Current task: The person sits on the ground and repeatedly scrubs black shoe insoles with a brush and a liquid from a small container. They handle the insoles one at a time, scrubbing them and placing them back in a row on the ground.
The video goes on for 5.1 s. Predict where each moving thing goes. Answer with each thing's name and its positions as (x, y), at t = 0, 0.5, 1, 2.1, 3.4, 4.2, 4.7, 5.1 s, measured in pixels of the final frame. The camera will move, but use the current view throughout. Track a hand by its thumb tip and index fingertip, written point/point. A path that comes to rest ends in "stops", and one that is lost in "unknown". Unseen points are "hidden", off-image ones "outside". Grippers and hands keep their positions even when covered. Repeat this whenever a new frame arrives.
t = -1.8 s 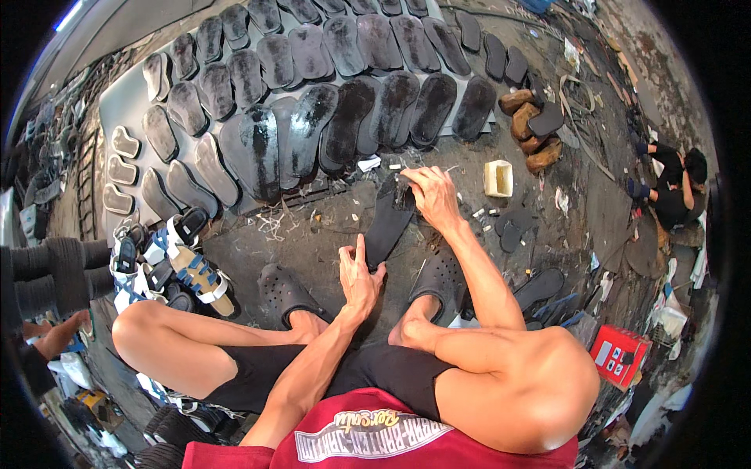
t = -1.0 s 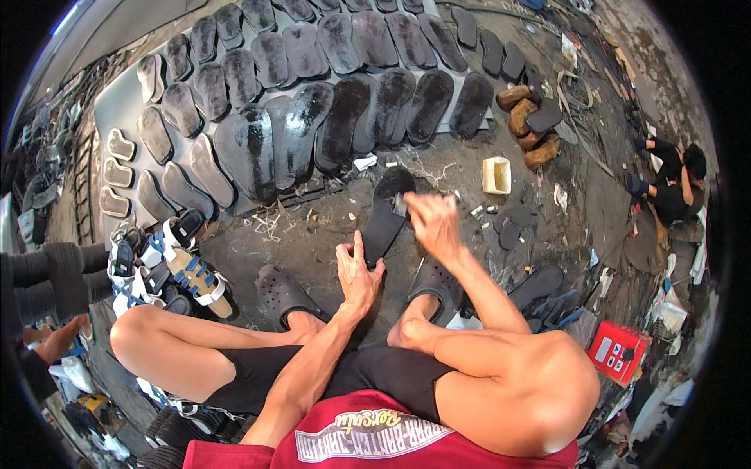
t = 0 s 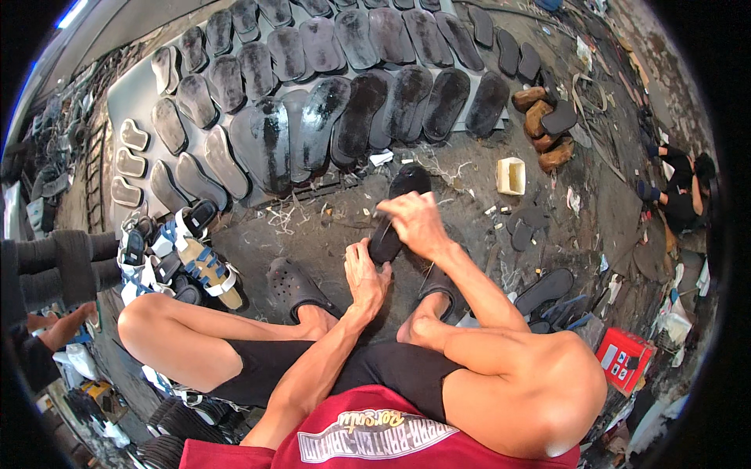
black insole: (398, 211) (404, 204) (405, 202) (236, 156) stops
flat dark scrubbing brush: (384, 212) (371, 255) (458, 192) (431, 195) (420, 176) (385, 209) (378, 248) (397, 213)
left hand: (386, 263)/(368, 237) (329, 245)/(316, 226) (398, 249)/(375, 225) (354, 220)/(333, 204) (398, 258)/(375, 223) (391, 263)/(372, 232) (343, 245)/(331, 224) (358, 260)/(353, 239)
right hand: (393, 215)/(386, 205) (381, 258)/(376, 245) (475, 191)/(482, 182) (437, 190)/(435, 184) (425, 176)/(420, 165) (392, 213)/(382, 206) (389, 256)/(378, 244) (403, 220)/(399, 210)

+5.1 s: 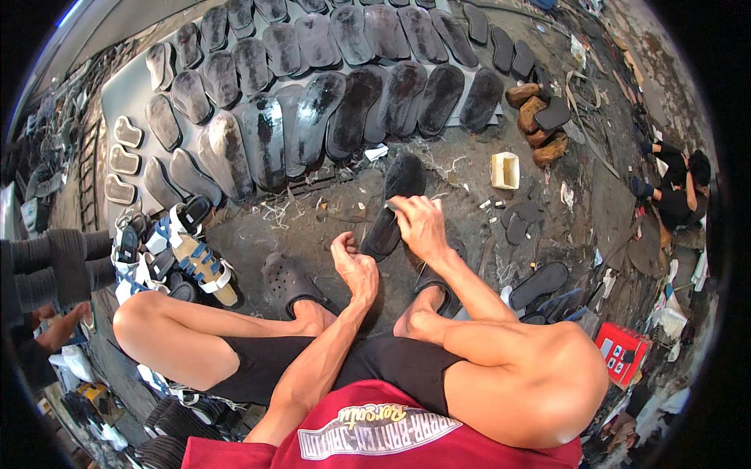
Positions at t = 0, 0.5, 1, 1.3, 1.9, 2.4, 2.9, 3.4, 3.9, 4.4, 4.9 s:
black insole: (395, 203) (395, 203) (395, 203) (396, 205) (402, 191) (180, 121) (201, 167) stops
flat dark scrubbing brush: (393, 206) (380, 248) (380, 236) (416, 188) (482, 176) (465, 181) (513, 170) (511, 169) (511, 177) (567, 185) (444, 177)
left hand: (354, 253)/(348, 232) (320, 240)/(304, 228) (316, 239)/(297, 228) (381, 250)/(364, 226) (384, 228)/(382, 229) (192, 145)/(185, 151) (221, 178)/(197, 180) (474, 191)/(478, 146) (484, 196)/(489, 154) (475, 187)/(482, 139) (386, 259)/(358, 227)
right hand: (399, 213)/(395, 203) (391, 257)/(375, 254) (386, 243)/(384, 230) (419, 191)/(418, 180) (489, 173)/(484, 165) (478, 174)/(475, 166) (525, 171)/(525, 166) (512, 165)/(519, 160) (515, 169)/(519, 168) (580, 177)/(570, 169) (449, 174)/(451, 162)

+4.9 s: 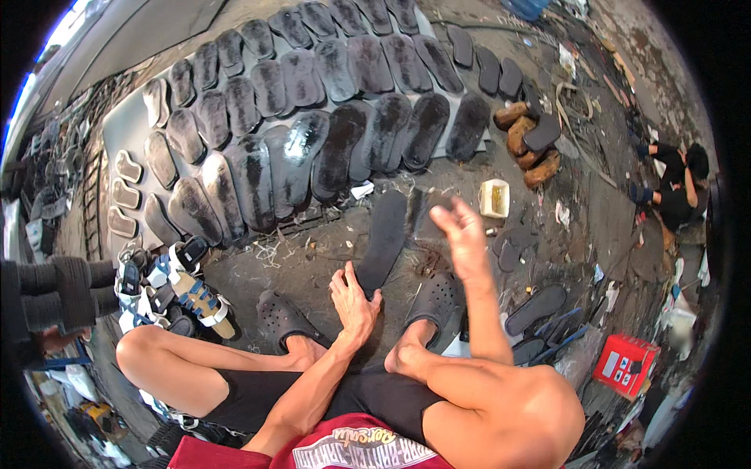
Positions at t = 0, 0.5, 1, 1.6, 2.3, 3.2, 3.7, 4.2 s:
flat dark scrubbing brush: (429, 213) (410, 223) (402, 233) (382, 207) (398, 219) (384, 257) (383, 219) (385, 229)
left hand: (379, 294)/(350, 264) (381, 292)/(360, 270) (380, 294)/(358, 273) (380, 295)/(360, 273) (379, 293)/(358, 273) (359, 288)/(345, 266) (375, 291)/(355, 270) (360, 282)/(351, 262)
right hand: (433, 212)/(437, 197) (413, 220)/(414, 217) (401, 230)/(411, 231) (389, 214)/(379, 204) (407, 216)/(402, 204) (393, 270)/(386, 255) (390, 227)/(383, 217) (389, 236)/(388, 226)

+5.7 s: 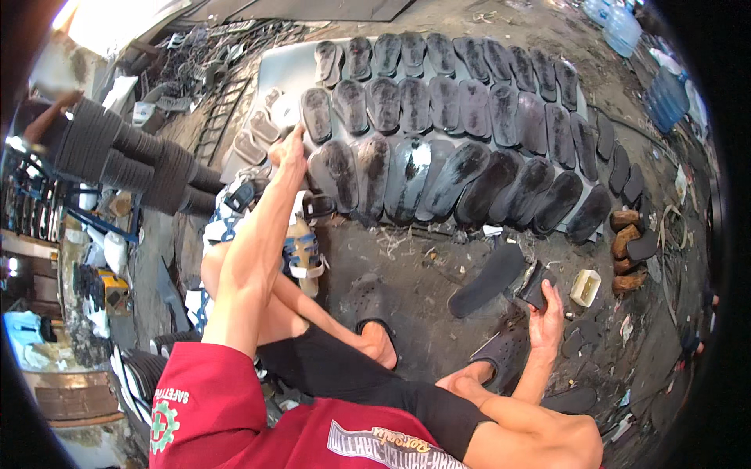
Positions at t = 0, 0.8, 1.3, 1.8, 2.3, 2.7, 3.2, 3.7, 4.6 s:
black insole: (286, 117) (295, 161) stops
black insole: (488, 280) (488, 280) (475, 282) (472, 282) (472, 286) (474, 272) stops
flat dark scrubbing brush: (536, 285) (520, 274) (506, 274) (497, 258) (485, 259) (488, 247) (491, 255) (458, 308) (471, 268)
left hand: (305, 120)/(297, 134) (459, 257)/(449, 241) (452, 328)/(459, 289) (456, 330)/(460, 294) (457, 329)/(459, 292) (457, 317)/(456, 283) (462, 310)/(460, 279) (439, 295)/(450, 282) (434, 303)/(437, 282)
right hand: (549, 283)/(546, 280) (529, 268)/(527, 262) (509, 271)/(509, 270) (498, 256)/(505, 252) (495, 266)/(487, 253) (492, 251)/(489, 241) (497, 259)/(498, 247) (464, 318)/(461, 305) (475, 277)/(473, 263)

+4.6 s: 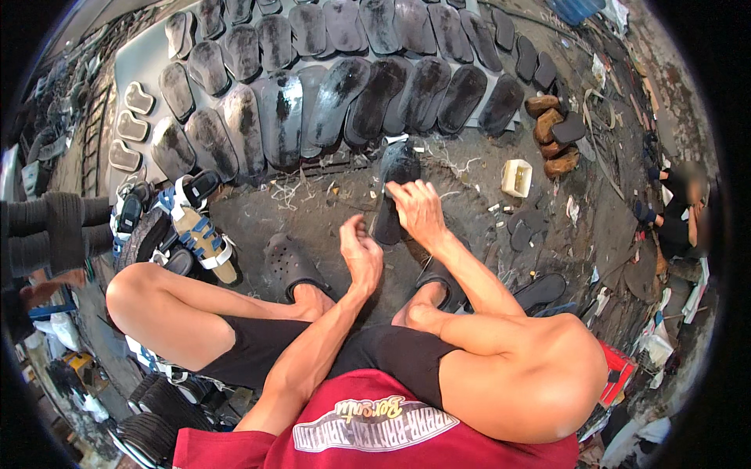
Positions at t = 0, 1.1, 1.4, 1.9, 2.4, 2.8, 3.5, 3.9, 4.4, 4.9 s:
black insole: (395, 191) (395, 191) (395, 191) (395, 191) (395, 191) (395, 191) (395, 191) (395, 192) (407, 182) (465, 149)
flat dark scrubbing brush: (391, 191) (523, 203) (550, 188) (436, 212) (403, 219) (425, 195) (467, 197) (471, 203) (469, 215) (437, 228)
left hand: (364, 239)/(359, 217) (343, 227)/(331, 208) (345, 224)/(334, 207) (306, 199)/(295, 189) (303, 202)/(292, 193) (310, 202)/(300, 193) (389, 229)/(363, 199) (395, 243)/(371, 209) (390, 219)/(388, 219) (424, 170)/(421, 174)
right hand: (398, 199)/(391, 186) (523, 208)/(527, 196) (553, 186)/(557, 176) (445, 222)/(437, 203) (419, 242)/(397, 235) (441, 214)/(421, 203) (464, 201)/(467, 183) (470, 206)/(476, 190) (470, 213)/(478, 209) (442, 226)/(440, 223)

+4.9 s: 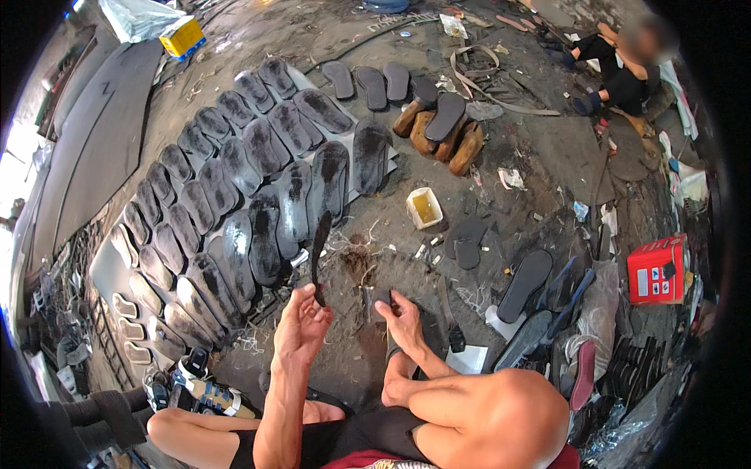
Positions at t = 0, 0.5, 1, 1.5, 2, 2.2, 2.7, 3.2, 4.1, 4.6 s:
black insole: (165, 338) (165, 338) (165, 338) (165, 338) (165, 338) (165, 338) (165, 338) (163, 335) (130, 331) (125, 326)
black insole: (319, 252) (329, 229) (238, 244) (82, 315) (100, 309) (106, 322) (112, 315) stops
flat dark scrubbing brush: (378, 305) (365, 324) (375, 324) (376, 317) (394, 309) (395, 312) (415, 303) (397, 298) (417, 305) (406, 289)
left hand: (304, 289)/(309, 289) (318, 272)/(327, 275) (246, 285)/(273, 285) (84, 326)/(95, 329) (100, 303)/(107, 308) (118, 316)/(119, 326) (170, 335)/(154, 343) (182, 323)/(164, 341) (130, 319)/(132, 340) (188, 306)/(172, 315)
right hand: (377, 303)/(381, 297) (365, 321)/(370, 316) (376, 319)/(377, 316) (380, 310)/(383, 309) (388, 304)/(405, 289) (390, 303)/(402, 290) (421, 309)/(421, 288) (398, 299)/(404, 285) (406, 292)/(429, 278) (405, 283)/(427, 267)

